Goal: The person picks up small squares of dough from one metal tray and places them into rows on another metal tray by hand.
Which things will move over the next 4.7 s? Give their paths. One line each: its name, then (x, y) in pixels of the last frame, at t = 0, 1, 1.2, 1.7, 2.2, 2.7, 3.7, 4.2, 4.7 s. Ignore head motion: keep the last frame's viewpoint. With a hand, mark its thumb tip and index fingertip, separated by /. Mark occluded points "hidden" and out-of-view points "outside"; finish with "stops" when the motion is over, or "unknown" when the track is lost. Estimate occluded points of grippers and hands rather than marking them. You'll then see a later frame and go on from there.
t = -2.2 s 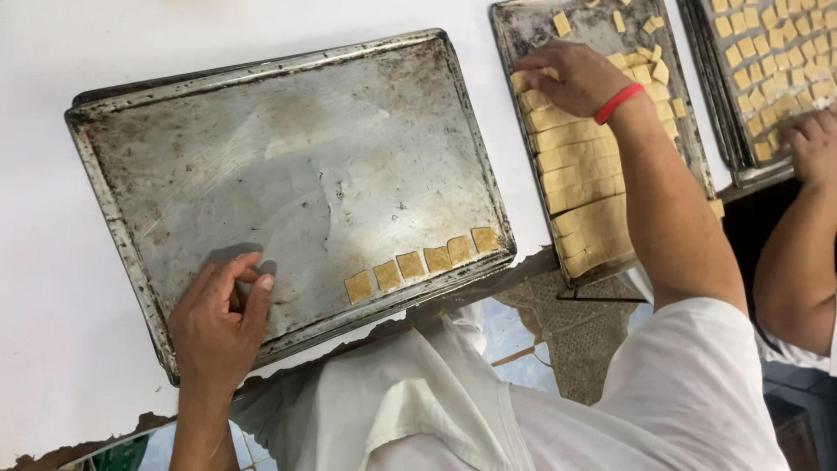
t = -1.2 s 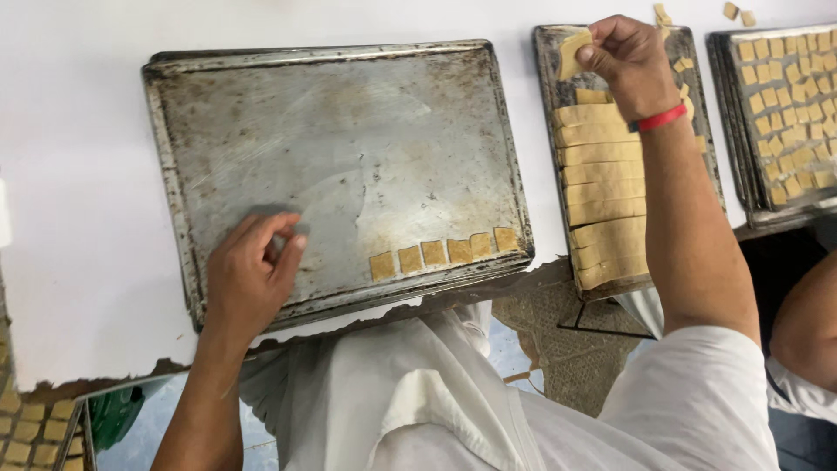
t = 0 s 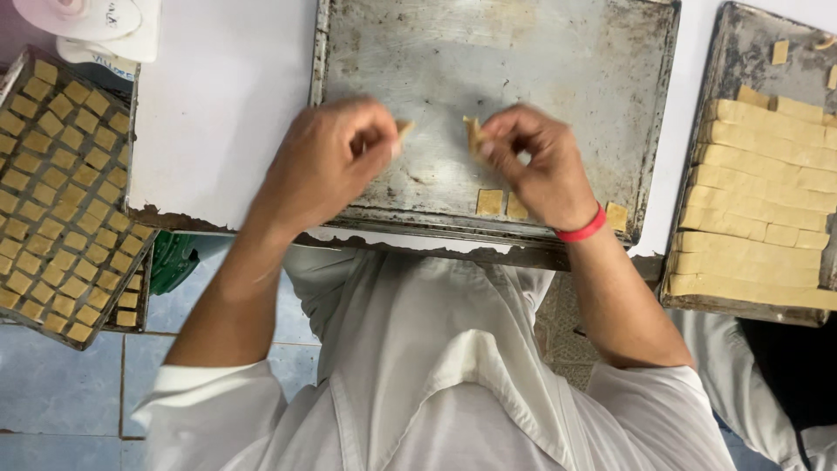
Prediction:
small dough strip: (473, 133) (440, 199) (433, 199) (479, 211) stops
dough square: (403, 128) (384, 186) (381, 190) (386, 202) stops
dough square: hidden hidden hidden hidden hidden (835, 25) (377, 131) (352, 160) (352, 160)
dough square: hidden hidden hidden hidden hidden hidden (347, 176) (355, 201) (355, 201)
left hand: (401, 143)/(395, 145) (392, 204)/(390, 156) (384, 205)/(383, 172) (303, 124)/(293, 92) (278, 120)/(278, 112) (285, 99)/(286, 89) (344, 186)/(337, 151) (308, 157)/(297, 125) (301, 128)/(295, 111)
right hand: (478, 148)/(475, 139) (434, 217)/(440, 171) (411, 208)/(415, 171) (617, 120)/(629, 87) (784, 101)/(777, 97) outside (383, 132)/(380, 116) (380, 133)/(362, 107) outside

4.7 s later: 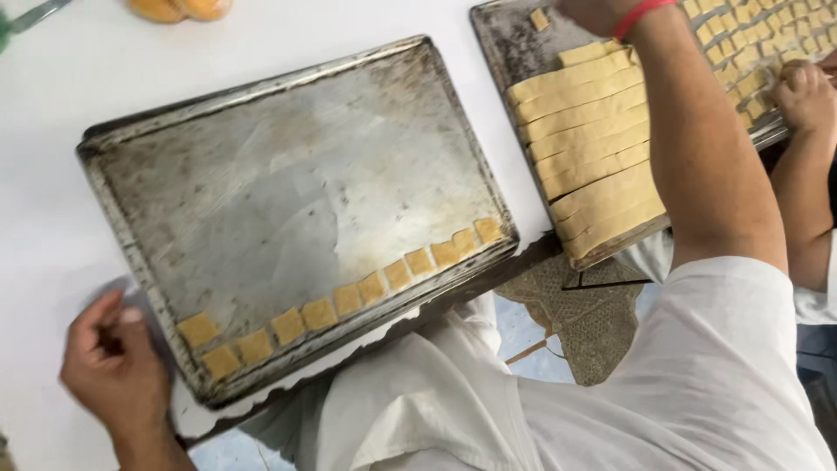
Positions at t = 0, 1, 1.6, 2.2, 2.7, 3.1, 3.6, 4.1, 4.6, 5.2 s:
stack of dough strips: (586, 54) (579, 60) (576, 63) (545, 12) (174, 195) (216, 186) (214, 185) (209, 199) stops
dough square: hidden hidden hidden hidden hidden hidden hidden (257, 311) (237, 299) (225, 306)
dough square: hidden hidden hidden hidden hidden hidden hidden (293, 278) (268, 285) (261, 293)
left hand: (130, 311)/(118, 300) (114, 323)/(113, 312) (106, 323)/(105, 312) (105, 308)/(105, 293) (72, 285)/(61, 268) (221, 202)/(210, 179) (201, 179)/(201, 175) (232, 308)/(237, 300) (231, 320)/(211, 297) (227, 325)/(206, 303)
right hand: (572, 2)/(581, 9) (574, 62)/(578, 51) (572, 65)/(572, 56) outside (180, 189)/(169, 175) (252, 192)/(246, 172) (251, 172)/(254, 169) (284, 273)/(276, 271) (265, 301)/(247, 284) (258, 308)/(245, 287)

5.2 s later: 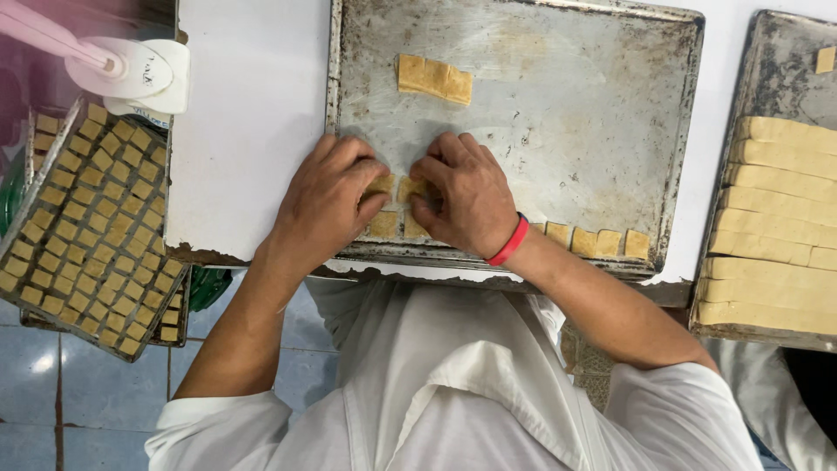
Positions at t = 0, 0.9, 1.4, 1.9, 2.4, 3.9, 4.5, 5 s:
stack of dough strips: (435, 79) (438, 63) (431, 63) (443, 69) (439, 70) (442, 66) (442, 66) (426, 62)
dough square: (379, 184) (377, 167) stops
dough square: (411, 190) (435, 165) stops
dough square: hidden hidden hidden (459, 30) (510, 128) (531, 178) (520, 182) (520, 182)
left hand: (385, 202)/(380, 173) (422, 68)/(420, 63) (414, 65)/(413, 56) (413, 71)/(408, 67) (414, 59)/(411, 60) (486, 185)/(482, 162) (429, 108)/(429, 70) (412, 92)/(407, 80)
right hand: (416, 202)/(418, 176) (458, 73)/(467, 66) (443, 69)/(447, 61) (473, 29)/(474, 32) (524, 131)/(522, 130) (526, 190)/(536, 165) (511, 152)/(520, 122) (446, 75)/(453, 64)

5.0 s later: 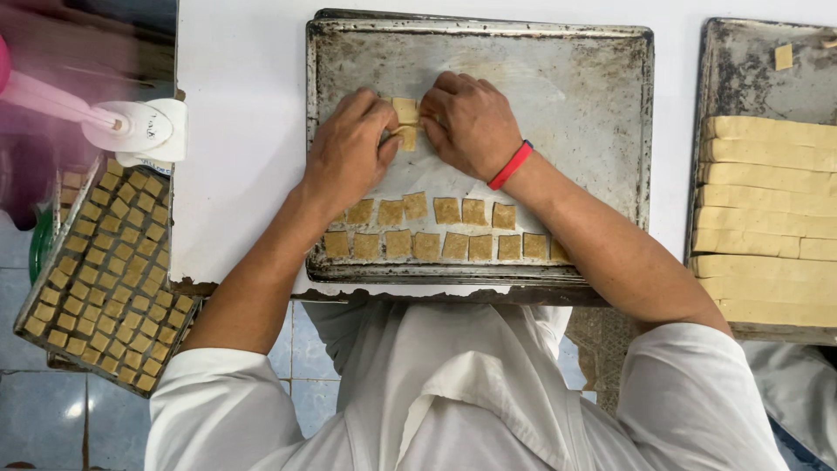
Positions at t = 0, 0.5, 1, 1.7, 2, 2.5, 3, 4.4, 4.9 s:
stack of dough strips: (404, 113) (393, 108) (385, 110) (385, 110) (385, 110) (400, 113) (403, 111) hidden hidden
dough square: (407, 136) (364, 140) (403, 145) (572, 210) (557, 208) (533, 212) stops
dough square: hidden hidden (496, 107) (592, 213) (588, 209) (562, 210) stops
dough square: hidden hidden hidden hidden hidden hidden hidden (363, 128) (338, 173)
dough square: hidden hidden hidden hidden hidden hidden hidden (376, 117) (359, 172)
left hand: (393, 140)/(387, 131) (353, 141)/(359, 127) (401, 150)/(404, 135) (568, 229)/(569, 194) (552, 226)/(552, 193) (371, 116)/(367, 102) (385, 112)/(389, 94) (363, 122)/(355, 118) (346, 167)/(343, 147)
right hand: (424, 122)/(429, 112) (409, 114)/(418, 110) (501, 102)/(501, 111) (591, 224)/(604, 199) (592, 218)/(599, 194) (449, 125)/(451, 105) (424, 119)/(426, 106) (635, 193)/(640, 170) (389, 186)/(390, 162)

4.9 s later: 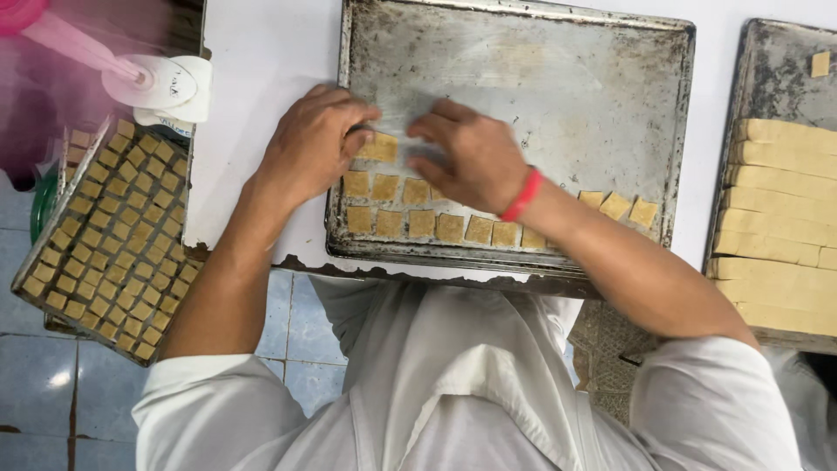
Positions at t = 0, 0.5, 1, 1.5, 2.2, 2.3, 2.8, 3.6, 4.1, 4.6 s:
short stack of dough pieces: hidden hidden hidden hidden (774, 122) (771, 122) (806, 88) (461, 62) (467, 67) (459, 60)
dough square: (385, 147) (402, 145) (391, 149) stops
left hand: (372, 139)/(371, 119) (371, 148)/(367, 119) (332, 72)/(331, 59) (313, 90)/(311, 85) (311, 91)/(309, 85) (310, 88)/(308, 84) (315, 88)/(313, 84) (428, 87)/(426, 63) (454, 54)/(449, 57) (426, 151)/(425, 139)
right hand: (415, 162)/(418, 137) (409, 162)/(411, 131) (442, 207)/(446, 180) (719, 89)/(728, 63) (782, 82)/(784, 117) (771, 85)/(779, 124) outside/(818, 92) (461, 66)/(476, 45) (493, 51)/(495, 55) (463, 143)/(466, 144)

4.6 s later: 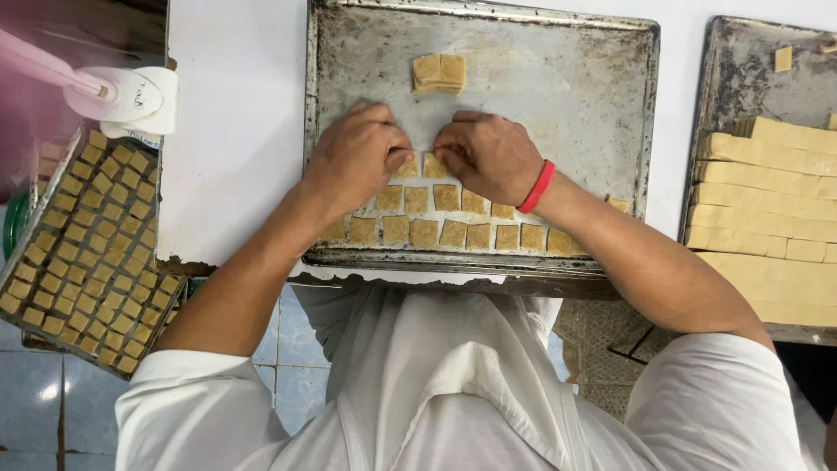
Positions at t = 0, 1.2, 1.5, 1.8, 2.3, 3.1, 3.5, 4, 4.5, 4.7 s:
dough square: hidden (462, 64) (483, 166) (485, 170) (485, 170) (485, 170) (485, 170) (485, 170) (485, 170) hidden
dough square: hidden hidden hidden hidden hidden hidden hidden hidden (456, 79) (545, 142)
dough square: hidden hidden hidden hidden hidden hidden hidden hidden (543, 90) (611, 128)
left hand: (409, 162)/(407, 151) (425, 91)/(422, 92) (455, 178)/(455, 165) (428, 99)/(425, 76) (415, 64)/(410, 71) (462, 109)/(468, 92) (421, 99)/(414, 81) (409, 76)/(405, 77) (451, 90)/(447, 90) (532, 142)/(528, 139)
right hand: (446, 153)/(448, 155) (479, 64)/(480, 73) (487, 174)/(496, 162) (477, 121)/(484, 103) (466, 65)/(470, 67) (542, 136)/(547, 129) (450, 94)/(457, 81) (446, 81)/(455, 79) (558, 80)/(559, 95) (624, 122)/(627, 127)

